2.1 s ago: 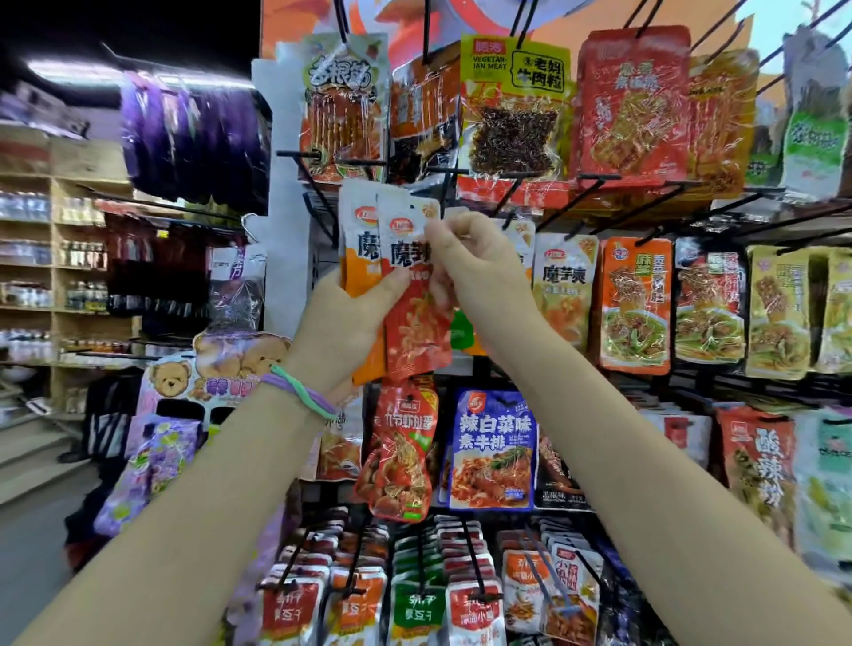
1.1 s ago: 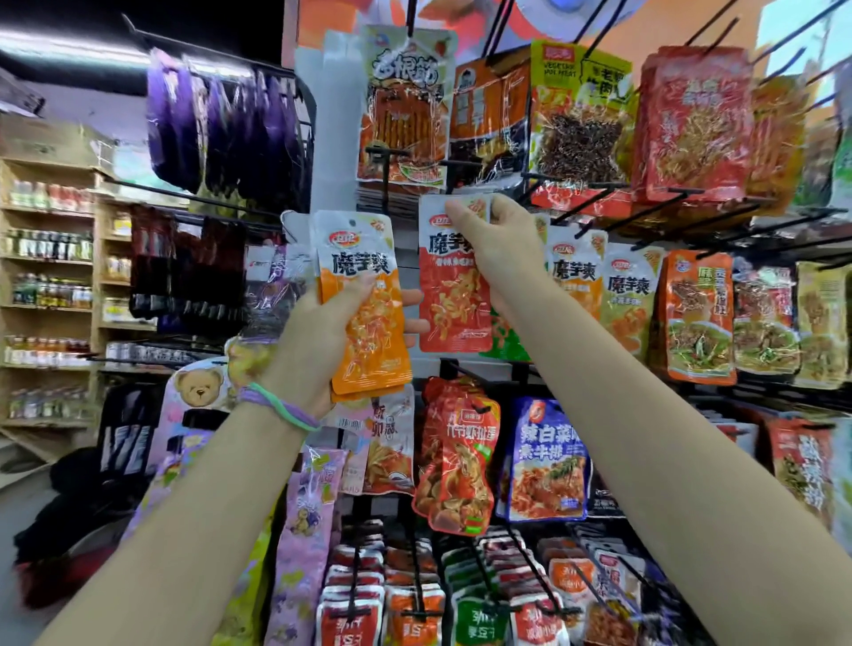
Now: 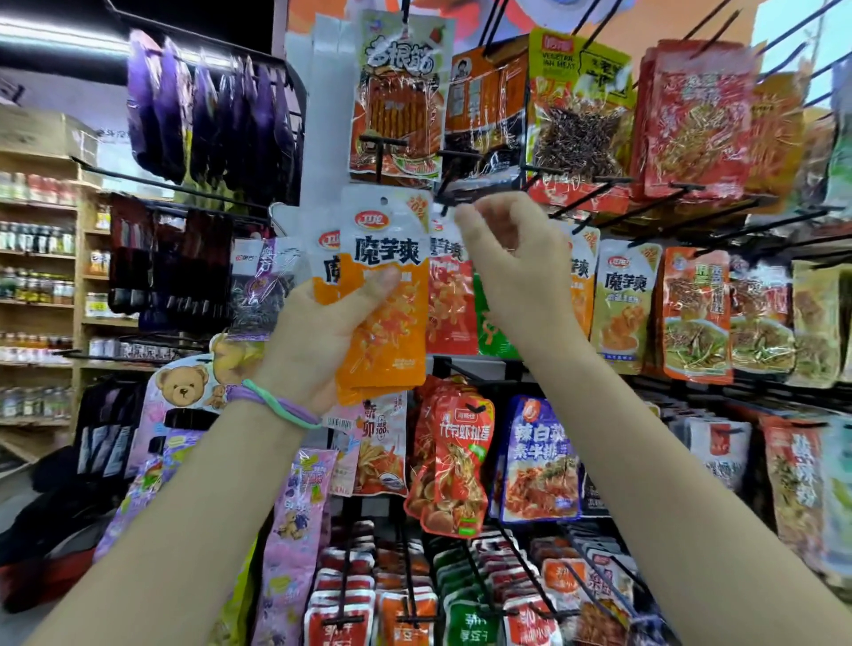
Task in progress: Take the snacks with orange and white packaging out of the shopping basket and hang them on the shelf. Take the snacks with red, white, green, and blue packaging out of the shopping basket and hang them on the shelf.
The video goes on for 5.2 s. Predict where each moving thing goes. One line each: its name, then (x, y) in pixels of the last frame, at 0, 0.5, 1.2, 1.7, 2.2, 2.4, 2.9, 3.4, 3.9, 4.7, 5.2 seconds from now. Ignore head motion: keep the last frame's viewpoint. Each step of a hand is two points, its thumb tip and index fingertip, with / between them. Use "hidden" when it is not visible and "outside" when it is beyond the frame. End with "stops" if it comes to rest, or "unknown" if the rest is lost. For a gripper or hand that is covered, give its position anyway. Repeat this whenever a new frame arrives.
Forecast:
orange and white snack packet: hidden hidden (506, 319) (520, 315) (599, 298) (601, 291) (586, 292) (580, 298) hidden hidden hidden

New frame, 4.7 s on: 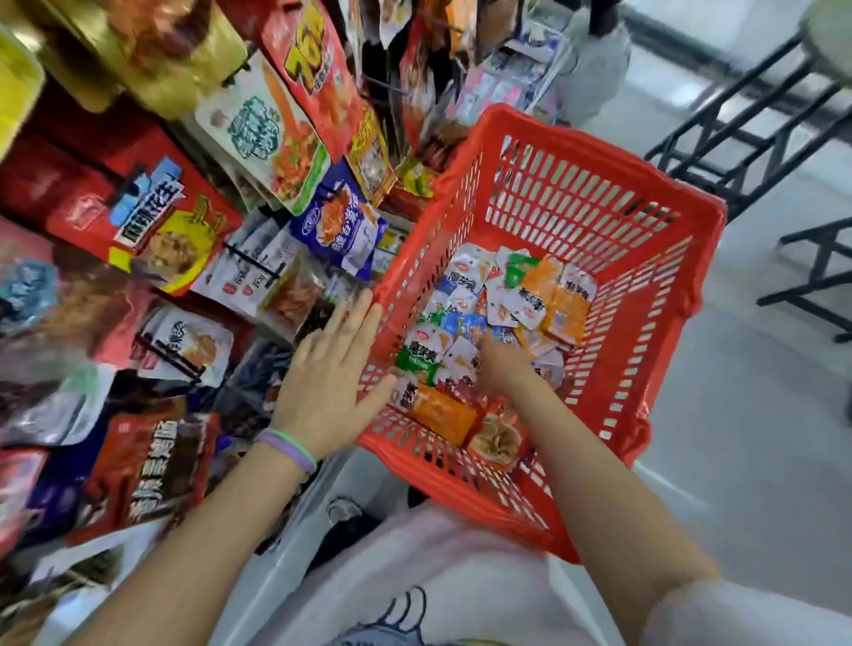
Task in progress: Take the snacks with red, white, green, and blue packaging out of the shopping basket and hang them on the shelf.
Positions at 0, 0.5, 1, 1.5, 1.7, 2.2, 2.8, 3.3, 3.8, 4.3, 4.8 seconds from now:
red and white snack packet: hidden hidden (487, 291) (446, 272) (437, 270) (446, 243) (443, 273) (533, 277) (534, 249) (400, 278) hidden
red and white snack packet: hidden hidden (553, 277) (517, 256) (500, 259) (405, 252) (382, 264) (476, 275) (388, 331) (239, 347) hidden
blue and white snack packet: hidden hidden (441, 293) (408, 285) (391, 278) (365, 310) (326, 297) (407, 323) (423, 303) hidden hidden
green and white snack packet: hidden hidden hidden hidden hidden hidden (325, 248) (419, 259) (401, 257) hidden hidden
left hand: (390, 370)/(372, 304) (389, 372)/(373, 303) (403, 363)/(382, 299) (473, 304)/(477, 286) (469, 297)/(458, 278) (427, 334)/(428, 302) (383, 313)/(381, 291) (432, 291)/(423, 275) (408, 305)/(404, 289) (334, 342)/(332, 323) unknown
right hand: (469, 391)/(485, 335) (457, 397)/(482, 388) (506, 297)/(518, 281) (481, 268)/(490, 244) (453, 283)/(483, 246) (446, 265)/(437, 256) (453, 293)/(441, 281) (537, 304)/(524, 289) (526, 279)/(517, 264) (408, 291)/(399, 287) unknown

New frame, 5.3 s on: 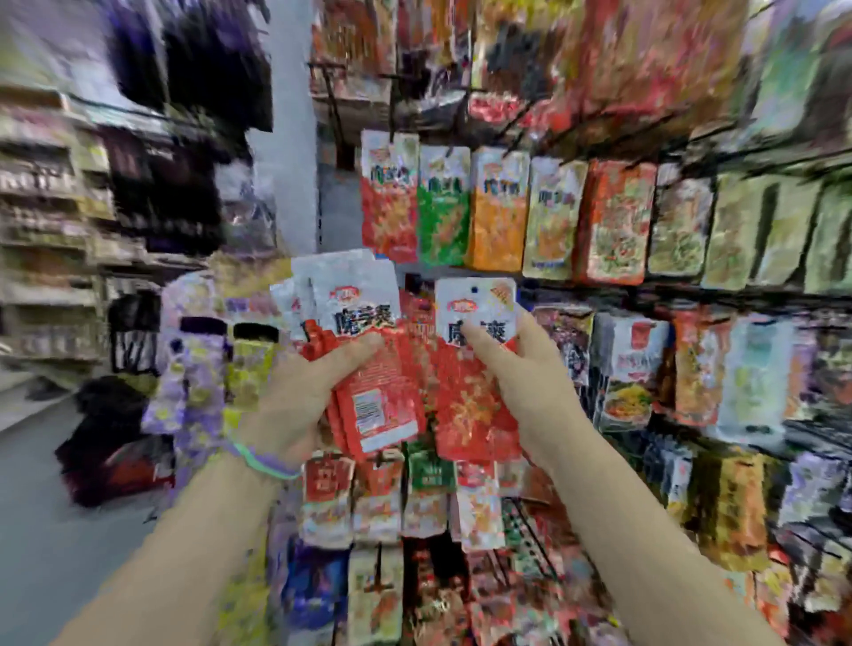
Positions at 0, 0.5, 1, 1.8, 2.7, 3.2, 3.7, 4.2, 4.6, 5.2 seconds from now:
red and white snack packet: (477, 369) (446, 208) (378, 170) (364, 162) (345, 134) (345, 134) (345, 134) (345, 134) (345, 134) hidden
red and white snack packet: (369, 356) (297, 226) (303, 218) (311, 213) (343, 216) (355, 214) (363, 191) (374, 214) (401, 175) (396, 178)
red and white snack packet: (317, 333) (254, 197) (252, 185) (257, 184) (295, 173) (303, 174) (323, 198) stops
red and white snack packet: (293, 317) (216, 177) (229, 171) (243, 176) (279, 175) (282, 182) (274, 167) (291, 175) (267, 162) (272, 176)
left hand: (385, 334)/(376, 331) (319, 210)/(304, 191) (309, 197)/(317, 191) (317, 194)/(322, 186) (355, 206)/(354, 181) (349, 194)/(356, 197) (351, 166)/(347, 168) (354, 201)/(358, 181) (343, 180)/(342, 179) (338, 186)/(341, 181)
right hand: (460, 320)/(467, 304) (406, 158)/(401, 177) (384, 110)/(399, 140) (382, 101)/(389, 123) (339, 163)/(377, 187) (355, 210)/(376, 215) (365, 178)/(362, 178) (365, 167)/(368, 176) (391, 105)/(391, 123) (379, 108)/(384, 121)

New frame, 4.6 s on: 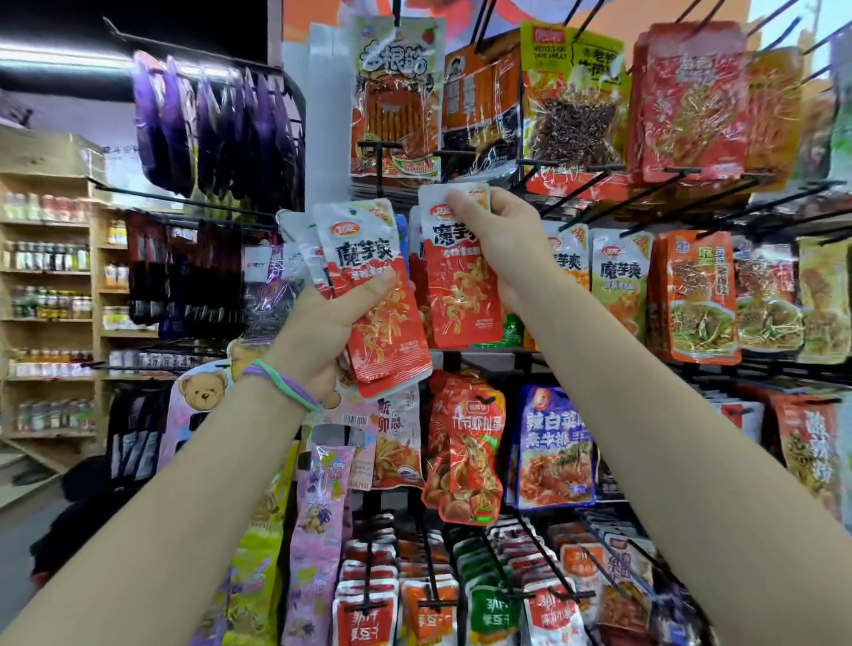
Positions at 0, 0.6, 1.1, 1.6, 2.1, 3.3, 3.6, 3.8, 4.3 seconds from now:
red and white snack packet: (461, 266) (453, 268) (448, 268) (447, 311) (447, 311) hidden hidden hidden hidden
red and white snack packet: (374, 293) (374, 300) (370, 300) (386, 296) (462, 267) (439, 277) (450, 222) stops
red and white snack packet: (313, 260) (318, 275) (312, 273) (331, 275) (363, 317) (365, 315) (391, 301) (416, 298) (455, 302)
blue and white snack packet: hidden hidden hidden hidden (396, 256) (419, 240) (426, 236) (398, 348) (382, 326)
green and white snack packet: hidden hidden hidden hidden (361, 230) (367, 222) (400, 214) (410, 227) (363, 227)
left hand: (402, 277)/(392, 272) (397, 284)/(391, 274) (387, 288)/(387, 274) (405, 307)/(401, 275) (377, 264)/(363, 273) (371, 266)/(366, 267) (398, 243)/(392, 259) (415, 273)/(420, 263) (407, 287)/(399, 271)
right hand: (449, 194)/(448, 212) (435, 198)/(438, 210) (435, 194)/(443, 206) (421, 220)/(442, 245) (453, 215)/(452, 214) (466, 196)/(462, 198) (390, 294)/(430, 277) (421, 293)/(438, 274) (436, 261)/(434, 259)

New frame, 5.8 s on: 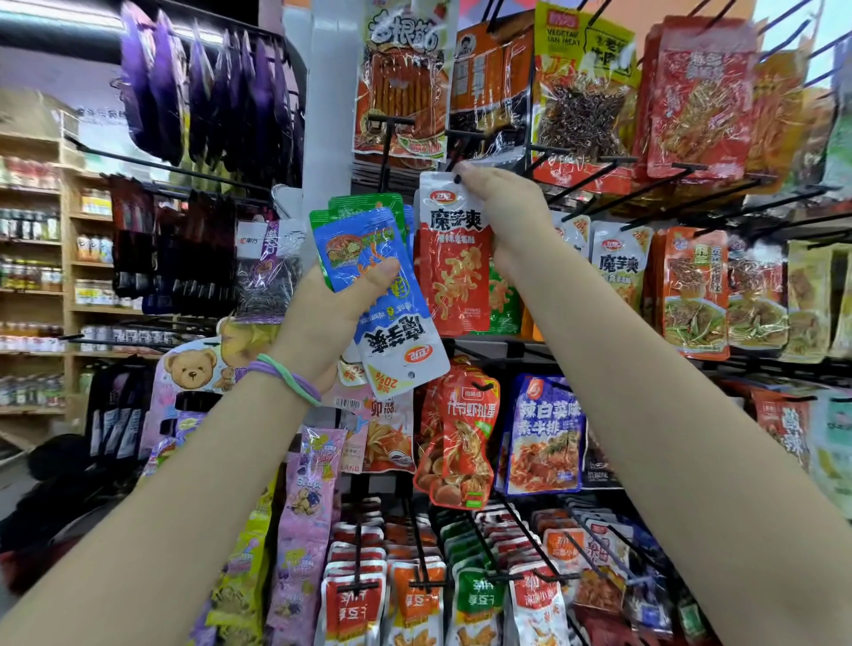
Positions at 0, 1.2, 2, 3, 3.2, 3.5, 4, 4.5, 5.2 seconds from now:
red and white snack packet: (454, 253) (423, 289) stops
blue and white snack packet: (381, 301) (475, 261) (500, 278) (385, 242) (378, 239) (388, 240) (376, 243) stops
green and white snack packet: (353, 210) (394, 285) (359, 269) (294, 262) (293, 264) (293, 264) (295, 264) (550, 236) (578, 278)
green and white snack packet: (379, 201) (391, 198) (379, 357) (312, 353) (306, 356) (307, 359) (309, 359) (446, 280) (462, 273)
blue and white snack packet: hidden hidden (401, 229) (334, 226) (332, 228) (336, 228) (408, 227) (485, 225) hidden
left hand: (395, 267)/(389, 253) (432, 244)/(412, 238) (386, 235)/(371, 232) (307, 226)/(314, 226) (302, 234)/(311, 231) (311, 234)/(310, 231) (300, 230)/(304, 231) (470, 249)/(465, 245) (473, 259)/(472, 238)
right hand: (449, 170)/(450, 181) (491, 297)/(496, 287) (488, 222)/(493, 224) (378, 165)/(385, 172) (372, 158)/(371, 177) (369, 146)/(385, 161) (409, 186)/(419, 186) (481, 288)/(491, 296) (576, 228)/(575, 223)

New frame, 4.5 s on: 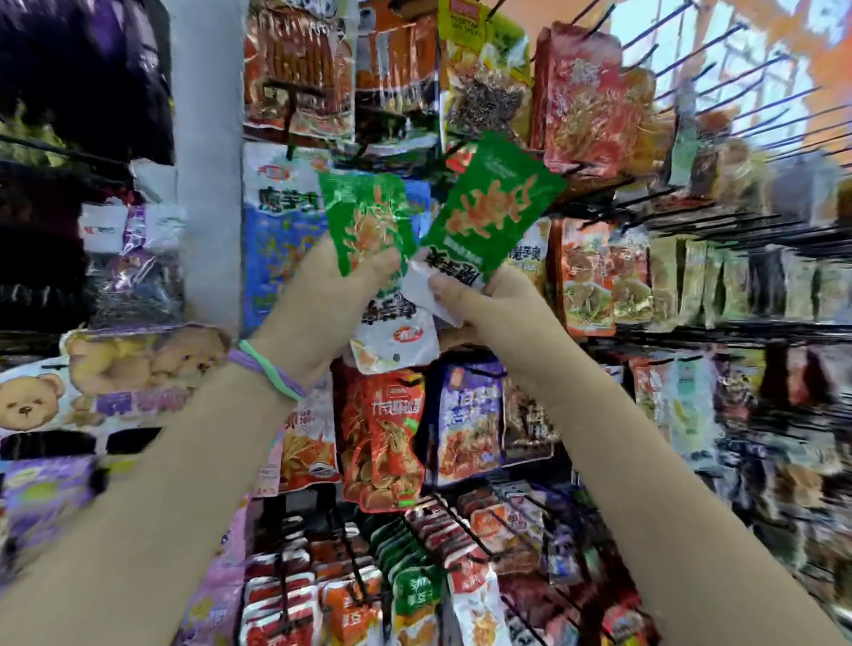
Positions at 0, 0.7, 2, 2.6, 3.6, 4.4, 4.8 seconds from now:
green and white snack packet: (482, 224) (540, 265) (488, 237) (510, 222) stops
green and white snack packet: (379, 270) (392, 263) (385, 270) (402, 267) (461, 281) (456, 245) (464, 242)
blue and white snack packet: (418, 210) hidden hidden (358, 223) (391, 272) (384, 275) (384, 276)
left hand: (407, 236)/(395, 233) (403, 248)/(402, 225) (401, 255)/(387, 230) (423, 257)/(395, 225) (422, 269)/(403, 237) (400, 261)/(393, 240) (399, 261)/(389, 243)
right hand: (417, 278)/(423, 286) (498, 217)/(497, 212) (455, 163)/(445, 177) (408, 302)/(433, 299) (486, 241)/(485, 241) (449, 171)/(448, 187) (462, 172)/(465, 183)

